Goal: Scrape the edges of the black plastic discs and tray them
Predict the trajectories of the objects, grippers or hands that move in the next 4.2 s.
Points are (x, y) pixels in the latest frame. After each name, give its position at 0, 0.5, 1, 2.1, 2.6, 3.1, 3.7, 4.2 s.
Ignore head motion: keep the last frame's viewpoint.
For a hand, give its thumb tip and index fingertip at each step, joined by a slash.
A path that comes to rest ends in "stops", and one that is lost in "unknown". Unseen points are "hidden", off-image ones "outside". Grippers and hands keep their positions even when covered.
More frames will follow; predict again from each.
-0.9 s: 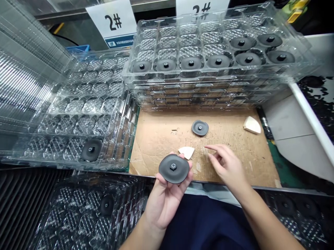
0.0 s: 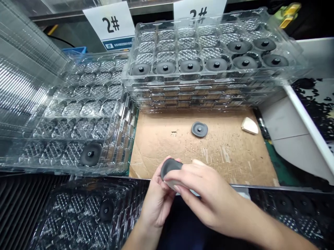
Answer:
black plastic disc: (171, 171) (174, 170) (173, 166) (180, 173) (174, 155) (169, 138) (187, 150) (206, 194)
white wedge sponge: (173, 185) (190, 171) (189, 163) (189, 185) (175, 156) (168, 144) (172, 143) (172, 143)
left hand: (174, 174)/(173, 157) (166, 181)/(169, 157) (168, 175)/(167, 153) (185, 183)/(177, 155) unknown
right hand: (171, 182)/(158, 180) (202, 181)/(189, 173) (197, 166)/(186, 163) (196, 184)/(182, 181) (190, 160)/(174, 166) (173, 143)/(166, 139) (208, 149)/(205, 156) (222, 197)/(213, 182)

